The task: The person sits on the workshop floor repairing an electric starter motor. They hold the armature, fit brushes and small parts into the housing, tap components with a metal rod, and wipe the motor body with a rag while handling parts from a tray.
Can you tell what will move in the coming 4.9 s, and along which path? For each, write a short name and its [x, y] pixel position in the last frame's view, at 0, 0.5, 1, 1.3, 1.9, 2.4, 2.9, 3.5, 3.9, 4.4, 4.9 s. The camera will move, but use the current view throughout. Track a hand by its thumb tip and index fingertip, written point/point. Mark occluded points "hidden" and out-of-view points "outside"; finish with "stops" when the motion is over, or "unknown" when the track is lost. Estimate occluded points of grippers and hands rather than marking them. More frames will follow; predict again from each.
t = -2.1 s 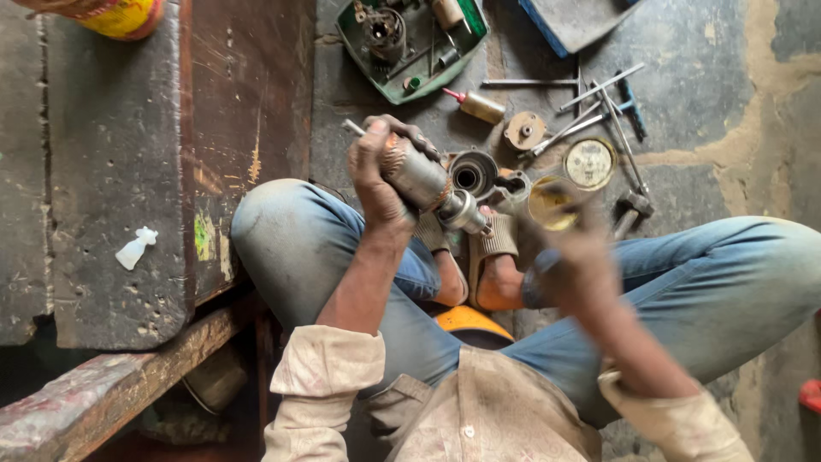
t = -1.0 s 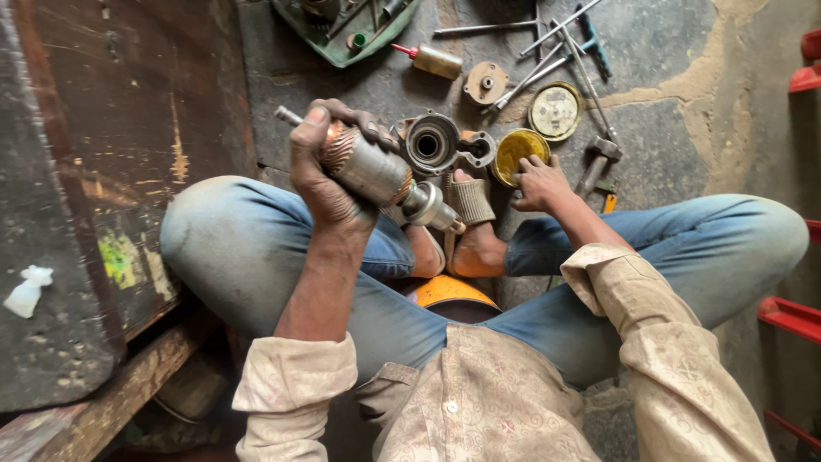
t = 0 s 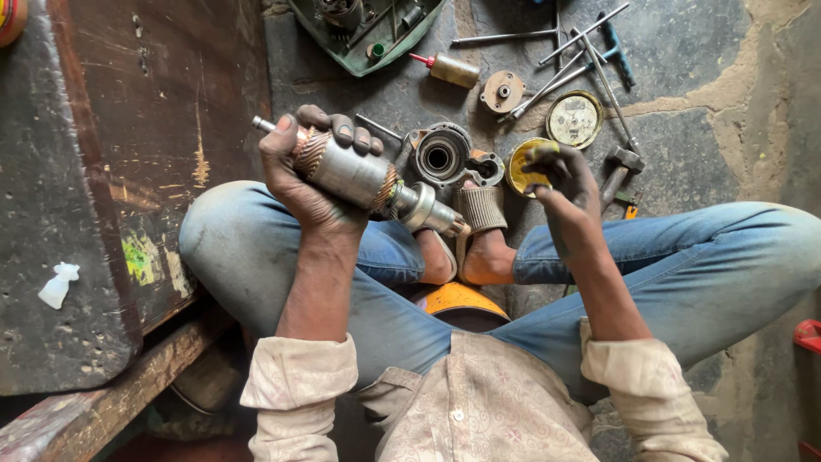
copper-wound motor armature: [355, 176] [366, 181] [368, 180] [370, 181] [373, 184] [372, 186] [369, 187] [372, 188] [366, 181] [355, 173] [347, 169]
left hand: [287, 126]/[320, 123] [302, 128]/[334, 128] [310, 126]/[340, 129] [312, 128]/[342, 130] [307, 132]/[345, 132] [308, 132]/[343, 135] [300, 134]/[341, 137] [307, 136]/[345, 139] [300, 130]/[336, 128] [290, 124]/[322, 124] [270, 128]/[309, 124]
right hand: [539, 193]/[544, 150] [482, 188]/[527, 129] [485, 188]/[535, 128] [509, 186]/[533, 130] [479, 271]/[494, 192] [492, 242]/[479, 200] [479, 253]/[457, 222] [491, 258]/[462, 206] [464, 259]/[435, 240] [468, 230]/[449, 203] [453, 270]/[431, 215]

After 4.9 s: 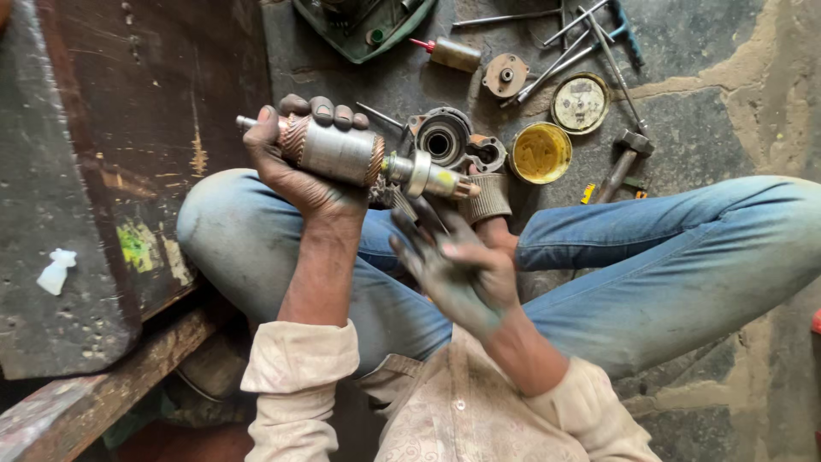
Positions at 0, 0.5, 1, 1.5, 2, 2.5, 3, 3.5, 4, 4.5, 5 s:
copper-wound motor armature: [343, 154] [343, 167] [349, 194] [344, 174] [354, 175] [355, 196] [351, 198] [348, 180] [349, 186] [349, 187] [342, 193]
left hand: [263, 113]/[302, 109] [254, 125]/[299, 127] [267, 156]/[314, 153] [266, 132]/[307, 126] [278, 126]/[317, 126] [274, 158]/[319, 158] [279, 162]/[318, 162] [269, 137]/[312, 134] [262, 146]/[309, 144] [270, 148]/[313, 143] [260, 159]/[310, 159]
right hand: [452, 255]/[429, 200] [496, 308]/[461, 251] [474, 273]/[433, 201] [449, 253]/[431, 246] [458, 253]/[437, 200] [480, 258]/[442, 210] [459, 279]/[434, 223] [442, 268]/[421, 245] [469, 249]/[462, 194] [468, 254]/[454, 205] [564, 168]/[561, 138]

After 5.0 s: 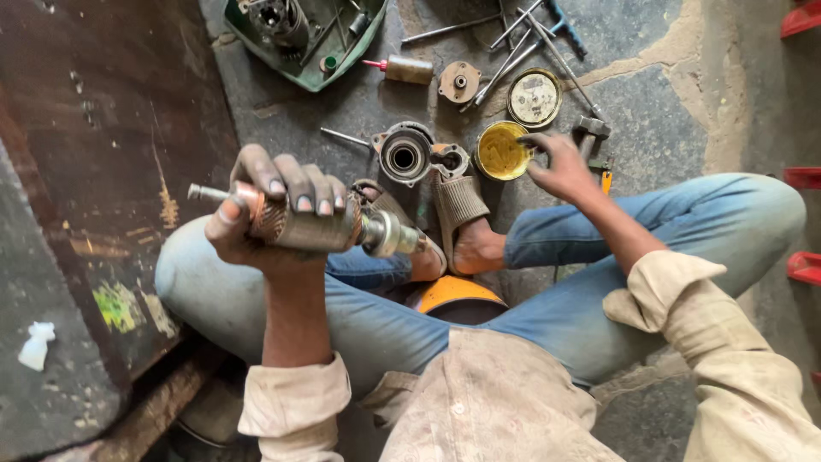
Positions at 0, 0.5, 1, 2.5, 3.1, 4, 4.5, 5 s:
copper-wound motor armature: [312, 223] [327, 214] [336, 209] [341, 208] [343, 213] [346, 206] stops
left hand: [225, 204]/[275, 196] [250, 194]/[291, 188] [265, 184]/[302, 182] [280, 183]/[316, 183] [285, 185]/[317, 183] [295, 174]/[323, 171] [305, 169]/[332, 166] [314, 166]/[337, 162]
right hand: [529, 162]/[521, 134] [459, 178]/[477, 110] [447, 185]/[481, 112] [513, 199]/[498, 146] [498, 212]/[471, 178] [479, 194]/[482, 157] [527, 162]/[512, 138] [439, 233]/[404, 216]

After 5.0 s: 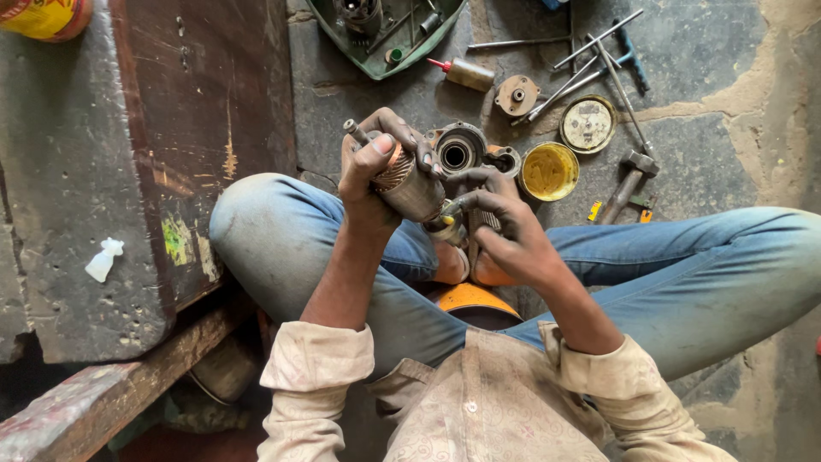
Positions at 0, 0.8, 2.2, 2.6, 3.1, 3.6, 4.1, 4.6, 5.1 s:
copper-wound motor armature: [410, 187] [397, 171] [384, 192] [393, 214] [397, 183] [359, 173] [358, 159] stops
green plastic parts tray: [386, 27] [386, 27] [386, 27] [386, 27] [386, 27] [386, 27] [390, 8] [401, 58] [401, 63]
left hand: [385, 143]/[404, 144] [347, 127]/[367, 128] [334, 197]/[364, 180] [346, 233]/[379, 228] [344, 172]/[371, 166] [320, 174]/[337, 162] [370, 157]/[377, 150] [360, 163]/[367, 155] [369, 157]/[376, 152]
right hand: [481, 234]/[450, 211] [430, 241]/[442, 187] [548, 255]/[548, 194] [449, 274]/[439, 206] [404, 241]/[451, 197] [481, 169]/[493, 131] [406, 108]/[381, 56] [430, 115]/[396, 88] [419, 32]/outside

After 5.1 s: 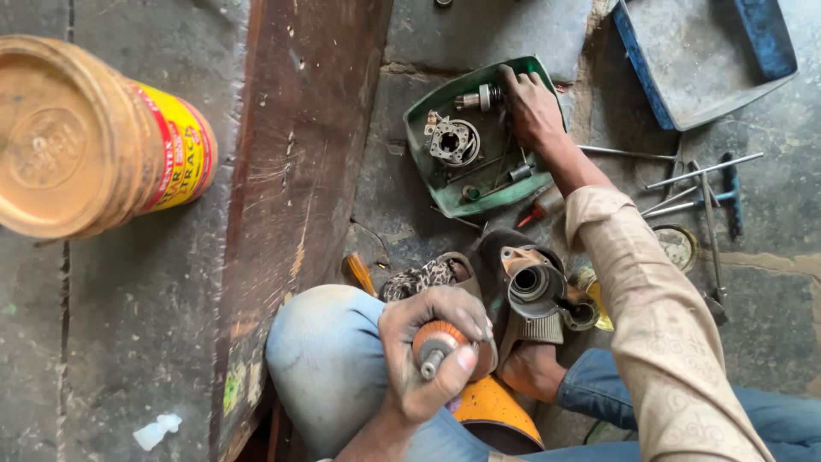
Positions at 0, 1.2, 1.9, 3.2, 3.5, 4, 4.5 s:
copper-wound motor armature: [445, 346] [513, 379] [561, 310] [563, 314] [560, 311] [550, 302] [547, 298]
cast metal starter housing: [540, 286] [540, 286] [557, 296] [572, 314] [572, 305] [581, 310] [589, 319]
green plastic parts tray: [485, 136] [530, 233] stops
left hand: [465, 355]/[469, 334] [501, 355]/[517, 340] [547, 286]/[573, 284] [578, 291]/[576, 296] [575, 285]/[575, 291] [555, 265]/[557, 277] [549, 257]/[558, 274]
right hand: [511, 108]/[502, 60] [541, 348]/[585, 296] [558, 287]/[588, 241] [562, 277]/[582, 227] [549, 282]/[590, 230] [555, 276]/[610, 227] [571, 277]/[622, 244]

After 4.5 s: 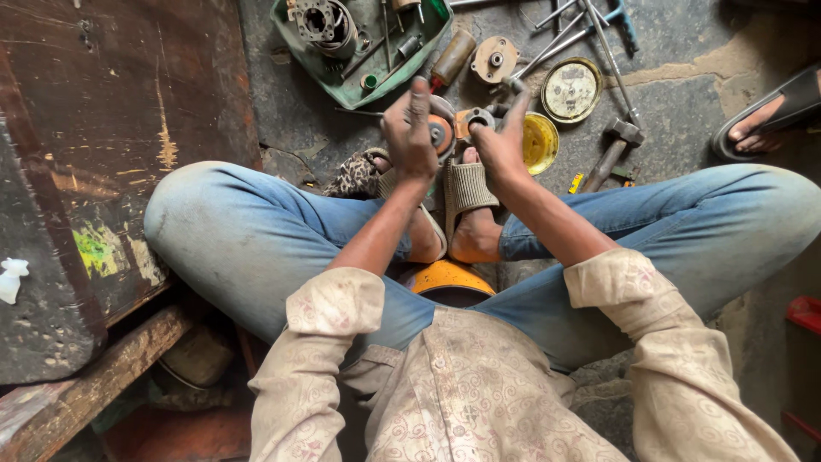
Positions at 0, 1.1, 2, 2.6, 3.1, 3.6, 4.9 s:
patterned black and white rag: [355, 176] [355, 176] [355, 176] [355, 176] [355, 176] hidden [437, 216]
left hand: [416, 85]/[446, 116] [414, 75]/[452, 96] [367, 74]/[431, 96] [375, 76]/[436, 94] [334, 77]/[410, 86] [291, 82]/[328, 70] [399, 193]/[429, 181]
right hand: [477, 130]/[515, 82] [513, 189]/[532, 131] [522, 227]/[522, 179] [548, 186]/[537, 148] [557, 194]/[538, 168] [537, 212]/[519, 185] [442, 274]/[429, 251]

